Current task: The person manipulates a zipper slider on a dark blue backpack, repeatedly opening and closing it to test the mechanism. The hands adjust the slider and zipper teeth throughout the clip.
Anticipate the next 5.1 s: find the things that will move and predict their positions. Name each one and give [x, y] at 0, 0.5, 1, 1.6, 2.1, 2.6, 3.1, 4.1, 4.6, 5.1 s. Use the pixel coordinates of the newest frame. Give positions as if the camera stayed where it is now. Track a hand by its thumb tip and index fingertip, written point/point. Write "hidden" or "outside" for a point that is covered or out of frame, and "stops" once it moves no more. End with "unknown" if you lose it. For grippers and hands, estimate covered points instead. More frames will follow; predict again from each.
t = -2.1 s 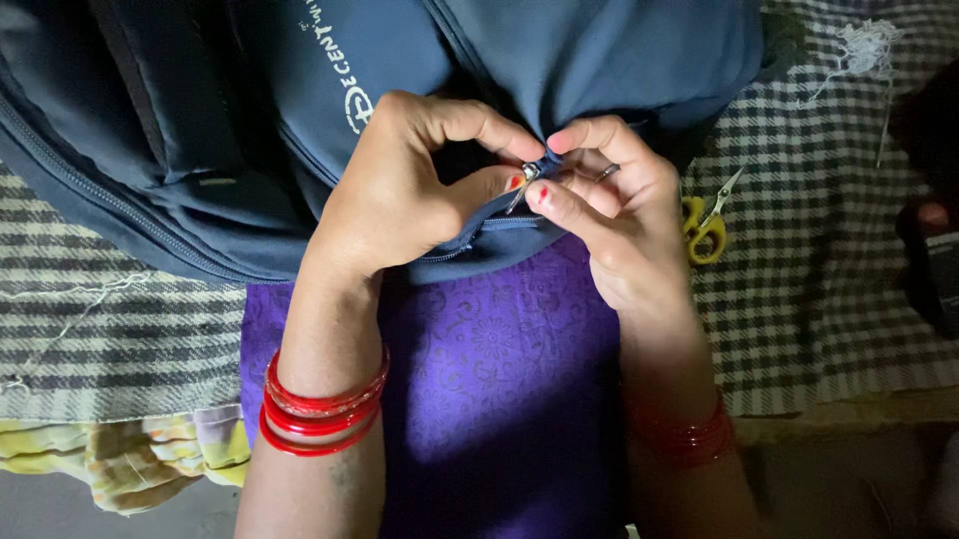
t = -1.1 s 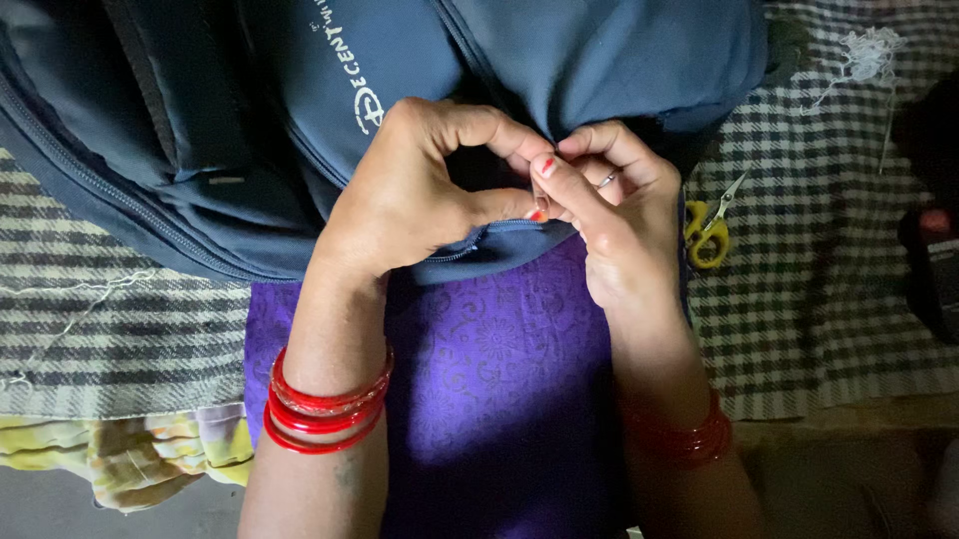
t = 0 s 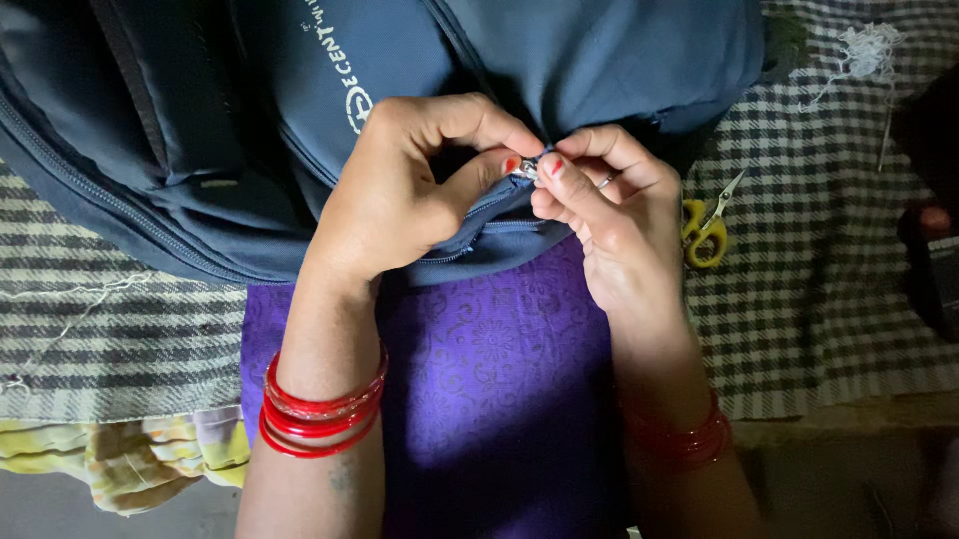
left hand: [513, 158]/[535, 144] [509, 161]/[533, 148] [513, 189]/[528, 160] [519, 189]/[521, 166] [518, 188]/[525, 163] [524, 184]/[531, 163] [516, 179]/[527, 156] [507, 176]/[480, 98] [501, 189]/[480, 97] [503, 191]/[485, 98]
right hand: [555, 160]/[559, 151] [551, 181]/[564, 173] [556, 175]/[566, 168] [539, 194]/[581, 138] [550, 182]/[624, 154] [550, 192]/[619, 165] [585, 181]/[570, 198] [564, 165]/[561, 154] [564, 172]/[566, 157] [561, 176]/[561, 159]

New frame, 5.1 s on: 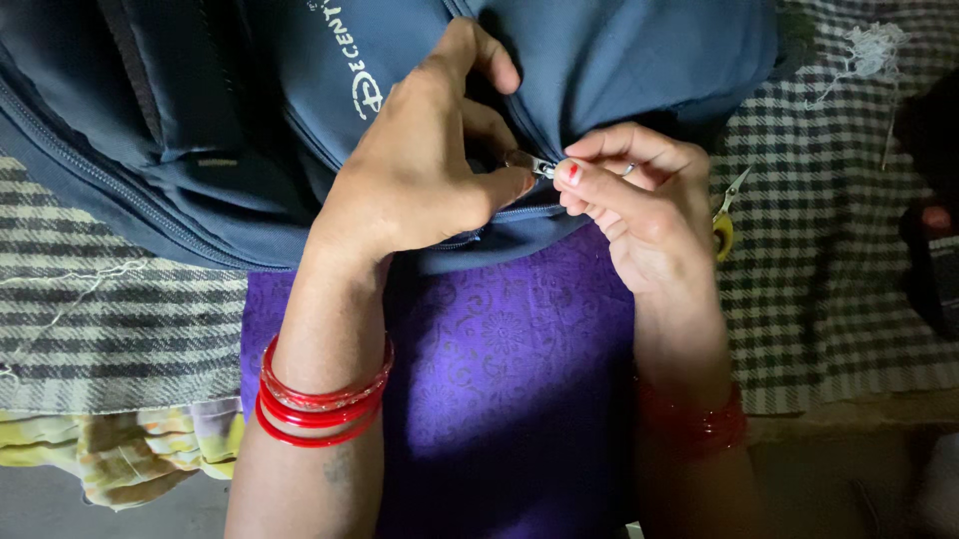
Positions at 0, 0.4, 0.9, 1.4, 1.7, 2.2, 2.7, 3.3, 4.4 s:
left hand: [518, 180]/[502, 81] [514, 176]/[508, 90] [517, 182]/[503, 89] [511, 169]/[497, 83] [514, 189]/[505, 92] [513, 191]/[499, 91] [511, 196]/[507, 115] [505, 186]/[501, 97] [516, 191]/[510, 104]
right hand: [576, 166]/[577, 148] [571, 169]/[567, 150] [575, 168]/[567, 150] [574, 167]/[565, 156] [549, 176]/[551, 151] [528, 181]/[534, 170] [534, 203]/[543, 212] [564, 189]/[546, 207] [530, 188]/[537, 170]

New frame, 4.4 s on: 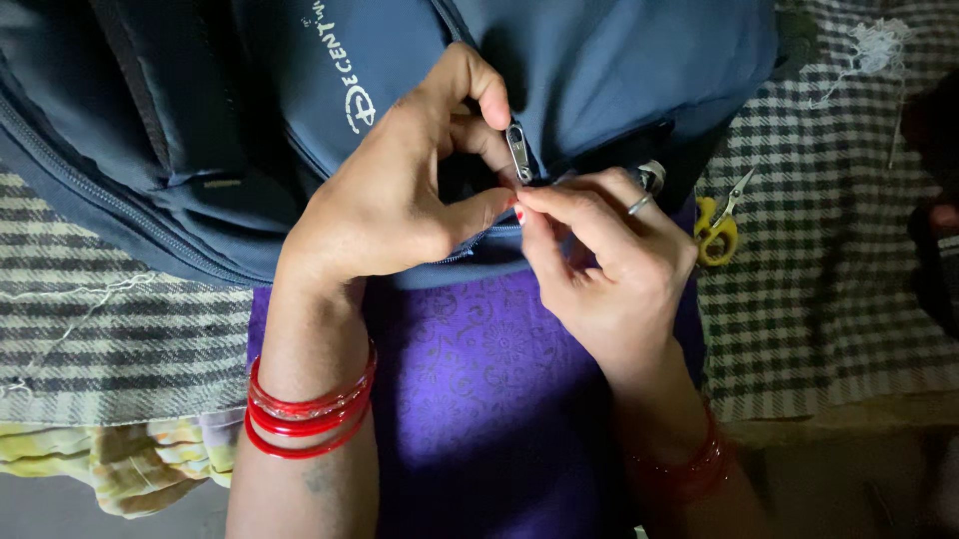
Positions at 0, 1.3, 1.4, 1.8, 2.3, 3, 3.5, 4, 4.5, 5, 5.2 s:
left hand: [512, 202]/[504, 118] [507, 199]/[488, 135] [507, 196]/[496, 134] [498, 210]/[494, 144] [503, 197]/[490, 131] [500, 174]/[474, 104] [509, 156]/[463, 89] [501, 154]/[452, 85] [511, 165]/[464, 94] [512, 155]/[511, 117] [504, 156]/[521, 126]
right hand: [526, 199]/[531, 182] [541, 191]/[537, 189] [541, 196]/[537, 192] [535, 218]/[535, 218] [577, 203]/[588, 161] [522, 177]/[532, 138] [542, 167]/[536, 137] [542, 166]/[538, 138] [539, 163]/[535, 146] [546, 171]/[540, 151] [546, 176]/[545, 150]

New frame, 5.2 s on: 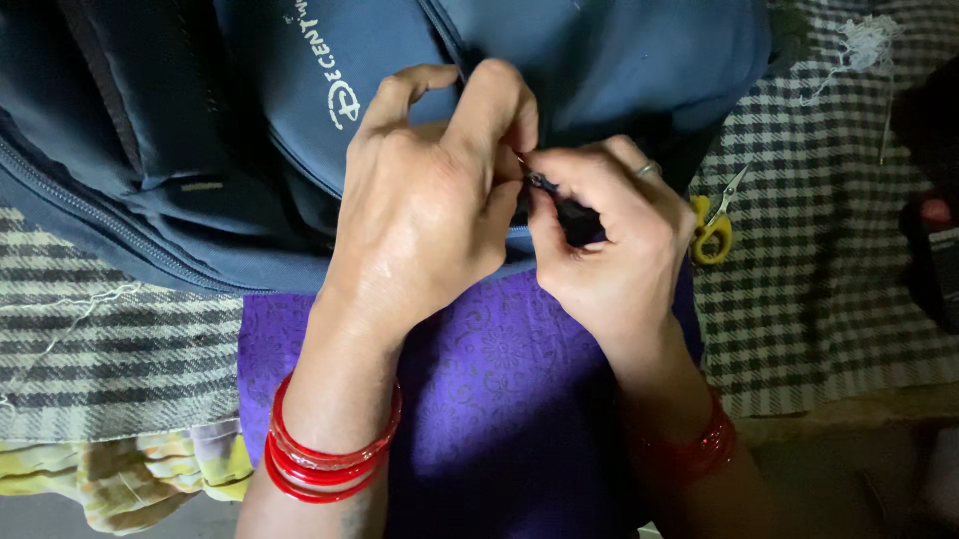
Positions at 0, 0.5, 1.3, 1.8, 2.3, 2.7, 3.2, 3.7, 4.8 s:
dark blue backpack: [393, 100] [394, 99] [392, 101] [395, 104] [394, 101] [393, 101] [393, 99] [397, 101] [355, 92]
metal zipper slider: [535, 178] [522, 177] [527, 178] [523, 182] [522, 183] [522, 182] [526, 178] [526, 178] [488, 146]
left hand: [498, 164]/[515, 135] [492, 185]/[460, 141] [486, 172]/[453, 123] [482, 167]/[460, 112] [494, 176]/[472, 106] [492, 183]/[462, 104] [489, 178]/[456, 89] [490, 176]/[453, 90] [485, 178]/[453, 172]
right hand: [541, 183]/[540, 158] [533, 177]/[534, 160] [537, 182]/[541, 167] [533, 188]/[534, 168] [532, 189]/[532, 162] [531, 187]/[531, 163] [531, 187]/[551, 155] [533, 190]/[549, 166] [509, 159]/[499, 139]

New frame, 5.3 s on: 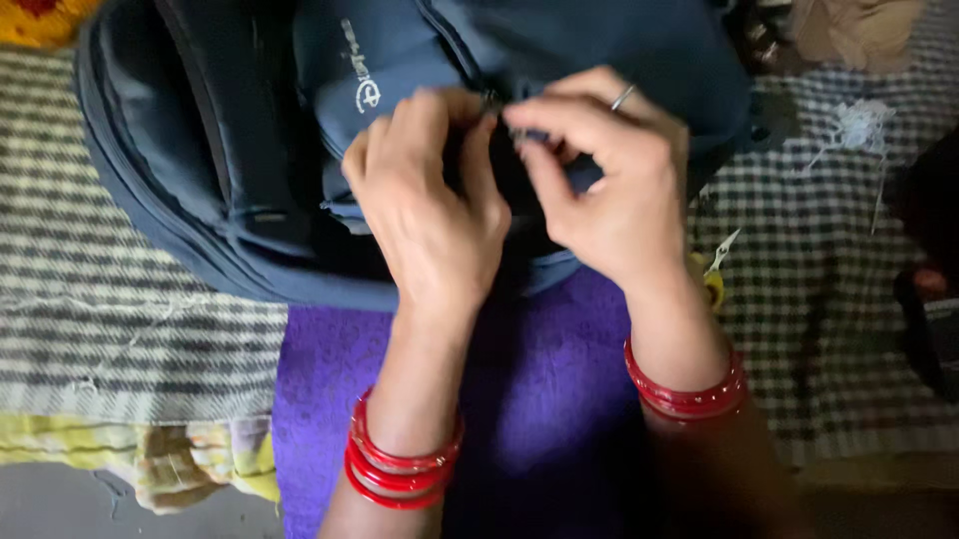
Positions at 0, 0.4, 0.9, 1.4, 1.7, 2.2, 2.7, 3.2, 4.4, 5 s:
left hand: [478, 123]/[476, 117] [487, 115]/[481, 106] [498, 139]/[502, 131] [496, 140]/[499, 136] [491, 146]/[490, 147] [498, 159]/[492, 161] [497, 162]/[490, 168] [502, 166]/[497, 166] [508, 159]/[497, 152] [504, 156]/[497, 147]
right hand: [527, 132]/[515, 104] [526, 112]/[515, 92] [537, 116]/[535, 101] [537, 112]/[535, 97] [533, 117]/[527, 101] [538, 119]/[525, 109] [530, 119]/[522, 119] [530, 127]/[521, 130] [534, 137]/[539, 119] [537, 138]/[543, 133]

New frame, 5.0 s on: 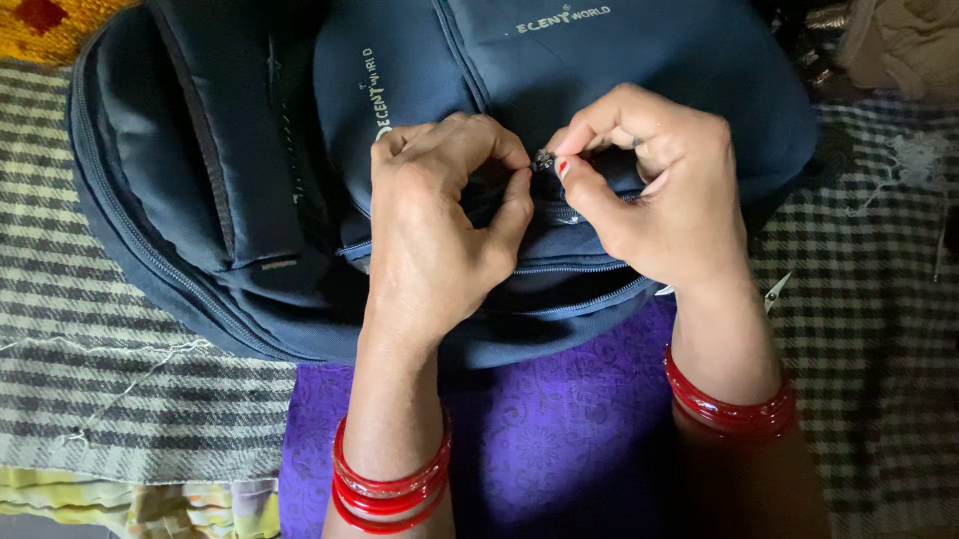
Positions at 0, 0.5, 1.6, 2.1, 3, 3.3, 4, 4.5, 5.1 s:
metal zipper slider: [544, 159] [545, 160] [550, 167] [545, 170] [538, 171] [550, 174] [565, 184] stops
left hand: [523, 179]/[515, 169] [525, 185]/[515, 173] [531, 188]/[525, 177] [523, 181]/[513, 168] [522, 179]/[514, 167] [536, 166]/[525, 159] [547, 175]/[544, 156] [540, 181]/[530, 164] [539, 194]/[534, 173]
right hand: [558, 159]/[565, 154] [566, 149]/[589, 105] [556, 150]/[607, 102] [562, 156]/[590, 111] [544, 158]/[553, 146] [566, 161]/[575, 167] [585, 140]/[578, 149] [573, 170]/[573, 136] [601, 134]/[621, 137]

